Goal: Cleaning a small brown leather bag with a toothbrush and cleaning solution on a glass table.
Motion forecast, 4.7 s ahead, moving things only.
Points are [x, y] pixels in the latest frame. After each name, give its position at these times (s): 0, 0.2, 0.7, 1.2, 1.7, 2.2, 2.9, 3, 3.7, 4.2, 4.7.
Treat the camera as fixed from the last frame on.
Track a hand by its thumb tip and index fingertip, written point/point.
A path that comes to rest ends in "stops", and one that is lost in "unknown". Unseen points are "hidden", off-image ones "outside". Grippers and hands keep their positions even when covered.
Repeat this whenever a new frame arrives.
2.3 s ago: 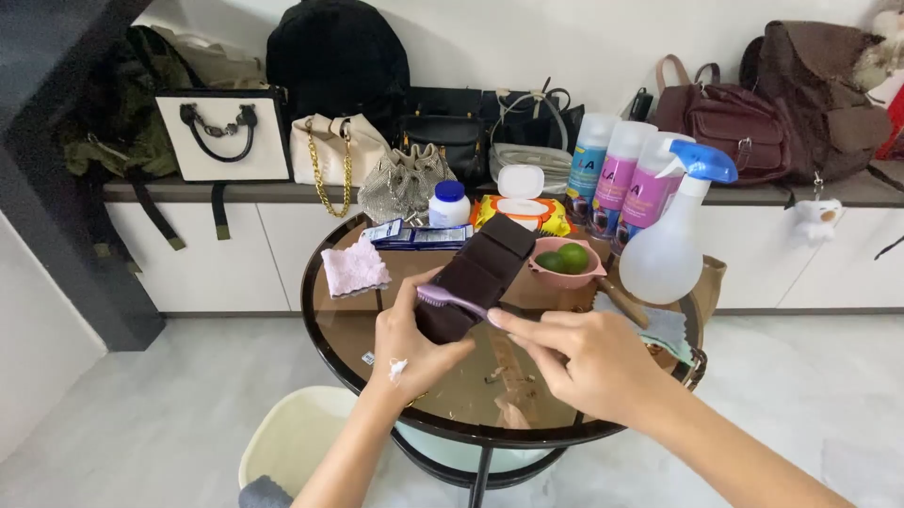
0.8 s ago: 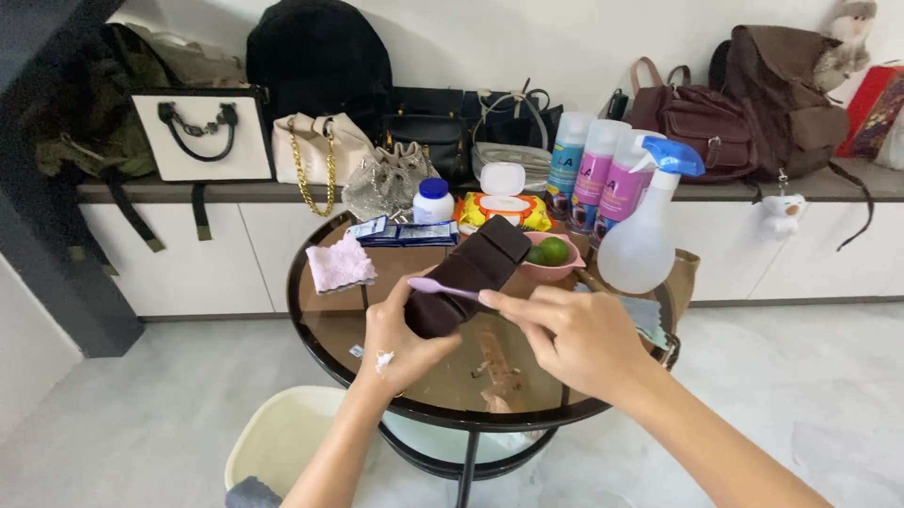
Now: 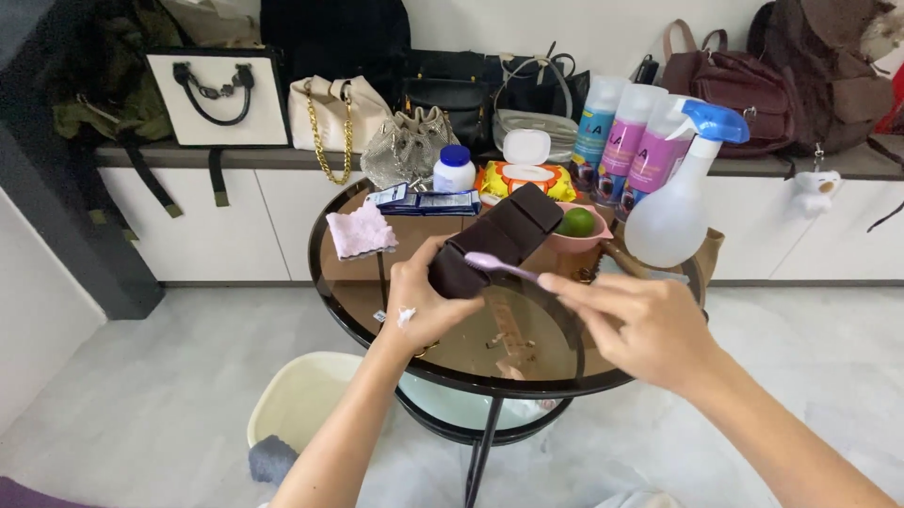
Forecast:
small dark brown leather bag: [496, 241] [496, 243] [493, 242] [489, 239] [490, 239] [489, 237] [486, 237] [484, 237] [465, 236] stops
purple toothbrush: [537, 278] [526, 257] [513, 281] [510, 229] [543, 233] [541, 245] [521, 283] [532, 272] [500, 265] [510, 246] [518, 245]
left hand: [478, 297]/[464, 245] [477, 300]/[467, 247] [474, 297]/[461, 249] [473, 293]/[456, 248] [473, 294]/[457, 247] [472, 293]/[457, 247] [472, 290]/[453, 245] [470, 289]/[451, 246] [456, 272]/[429, 244] [454, 268]/[429, 249] [458, 274]/[433, 247]
right hand: [575, 299]/[543, 288] [556, 288]/[525, 269] [556, 309]/[515, 289] [551, 262]/[517, 237] [568, 264]/[542, 248] [565, 291]/[536, 268] [559, 325]/[519, 294] [567, 312]/[532, 275] [521, 306]/[495, 283] [532, 280]/[510, 252] [543, 279]/[519, 251]

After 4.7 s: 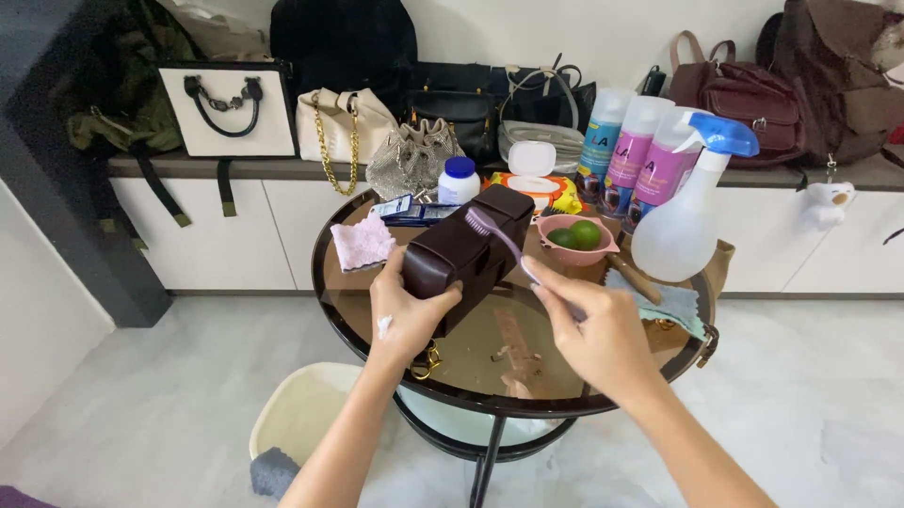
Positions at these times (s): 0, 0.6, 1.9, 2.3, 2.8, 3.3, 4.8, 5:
small dark brown leather bag: [468, 250] [479, 252] [485, 251] [498, 261] [480, 250] [476, 251] [476, 251] [488, 257]
purple toothbrush: [521, 261] [534, 271] [517, 255] [514, 280] [468, 323] [454, 371] [513, 286] [562, 250]
left hand: [460, 290]/[435, 261] [465, 298]/[442, 261] [468, 303]/[454, 261] [479, 317]/[469, 268] [462, 295]/[444, 270] [461, 291]/[443, 274] [463, 291]/[441, 277] [472, 306]/[456, 262]
right hand: [547, 295]/[522, 267] [557, 311]/[533, 290] [551, 277]/[518, 258] [551, 305]/[518, 286] [526, 358]/[476, 328] [506, 388]/[457, 370] [569, 325]/[526, 294] [582, 294]/[553, 265]

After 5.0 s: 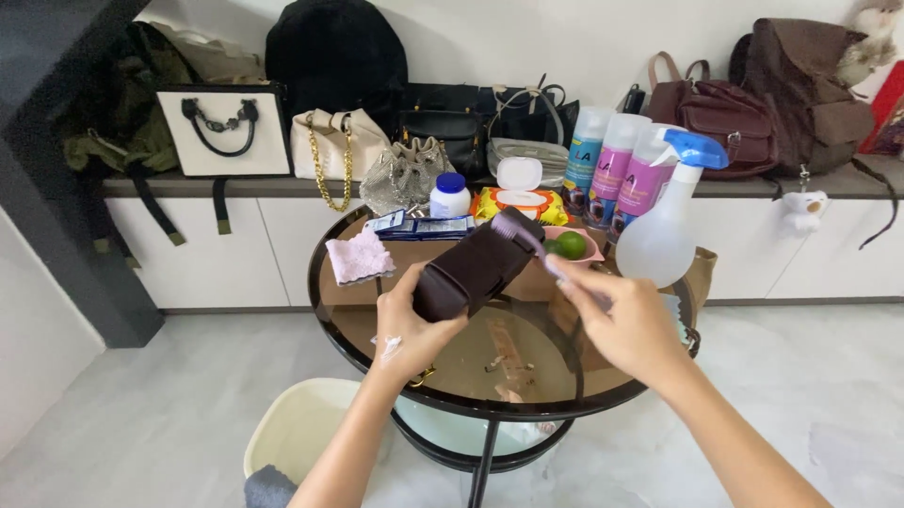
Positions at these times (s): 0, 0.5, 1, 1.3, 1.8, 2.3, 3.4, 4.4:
purple toothbrush: [548, 258] [522, 282] [539, 267] [552, 270] [559, 286] [536, 294] [522, 249] [550, 266]
right hand: [567, 300]/[540, 273] [550, 319]/[521, 291] [560, 305]/[530, 276] [578, 311]/[552, 276] [586, 322]/[558, 295] [556, 330]/[529, 302] [541, 276]/[517, 247] [584, 297]/[558, 280]

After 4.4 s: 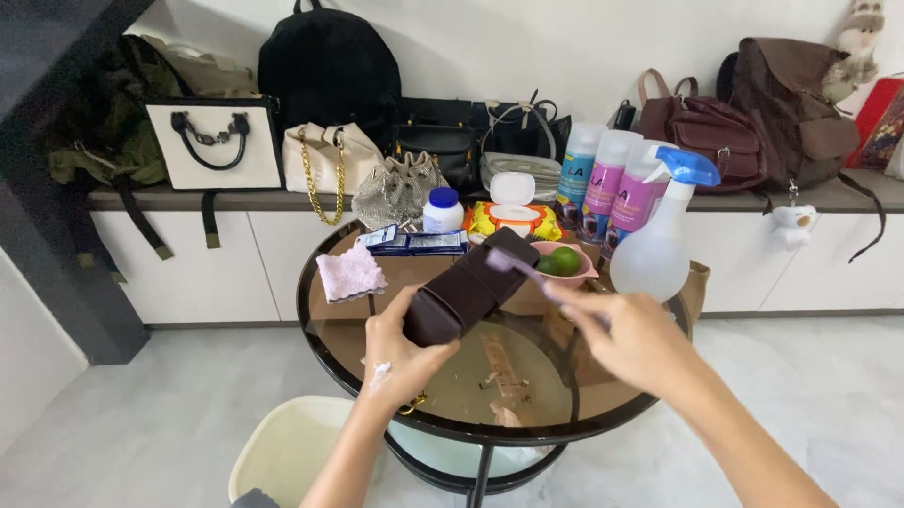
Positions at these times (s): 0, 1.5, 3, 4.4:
purple toothbrush: [544, 282] [518, 299] [562, 294] [509, 291]
right hand: [579, 315]/[552, 297] [559, 314]/[535, 285] [599, 329]/[568, 308] [538, 324]/[510, 303]

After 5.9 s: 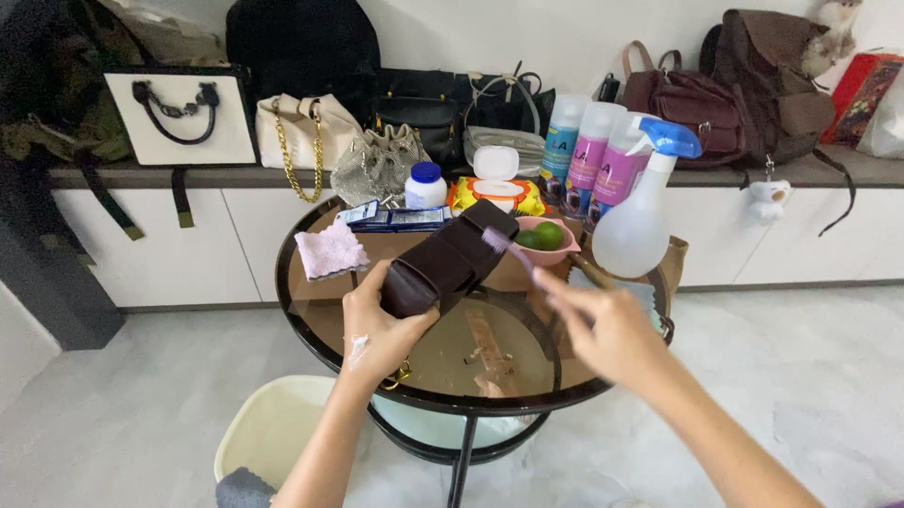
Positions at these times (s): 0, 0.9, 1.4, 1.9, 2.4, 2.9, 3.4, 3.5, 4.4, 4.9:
small dark brown leather bag: [449, 260] [446, 261] [444, 261] [445, 259] [457, 266] [466, 273] [463, 273] [462, 270] [455, 265] [452, 266]
purple toothbrush: [534, 271] [511, 292] [513, 257] [505, 241] [536, 243] [544, 242] [541, 253] [546, 248] [543, 257] [553, 255]
left hand: [427, 311]/[416, 277] [429, 304]/[415, 276] [430, 304]/[414, 273] [428, 304]/[414, 275] [434, 315]/[428, 269] [439, 321]/[438, 272] [428, 320]/[434, 281] [432, 318]/[432, 280] [436, 309]/[428, 275] [429, 315]/[424, 271]
right hand: [559, 307]/[531, 280] [538, 330]/[510, 299] [542, 297]/[511, 267] [528, 271]/[502, 248] [554, 257]/[533, 228] [562, 273]/[544, 251] [561, 285]/[539, 259] [563, 283]/[542, 251] [566, 298]/[539, 258] [574, 284]/[555, 257]

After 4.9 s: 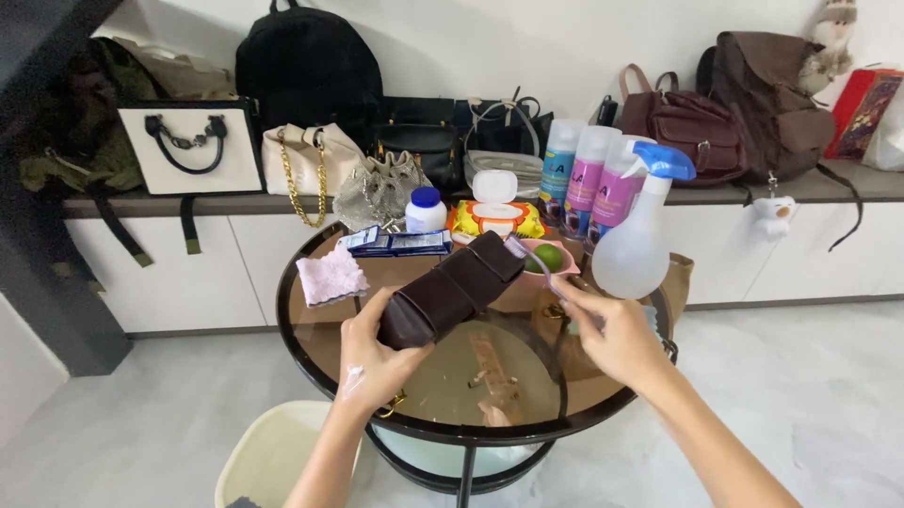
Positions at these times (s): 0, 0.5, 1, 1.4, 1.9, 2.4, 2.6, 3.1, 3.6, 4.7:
purple toothbrush: [552, 279] [532, 295] [524, 290] [513, 288] [517, 273] [530, 270] [507, 286] [550, 263] [515, 262] [560, 284]
left hand: [427, 342]/[423, 297] [427, 331]/[411, 312] [418, 326]/[404, 308] [418, 325]/[399, 294] [420, 324]/[403, 300] [419, 325]/[403, 307] [418, 323]/[399, 304] [421, 332]/[413, 303] [420, 331]/[410, 307] [423, 332]/[411, 310]
right hand: [575, 309]/[554, 282] [560, 339]/[534, 298] [539, 333]/[527, 290] [527, 336]/[509, 296] [539, 315]/[515, 280] [549, 311]/[528, 274] [528, 329]/[508, 287] [567, 290]/[547, 265] [552, 296]/[513, 263] [596, 312]/[562, 285]

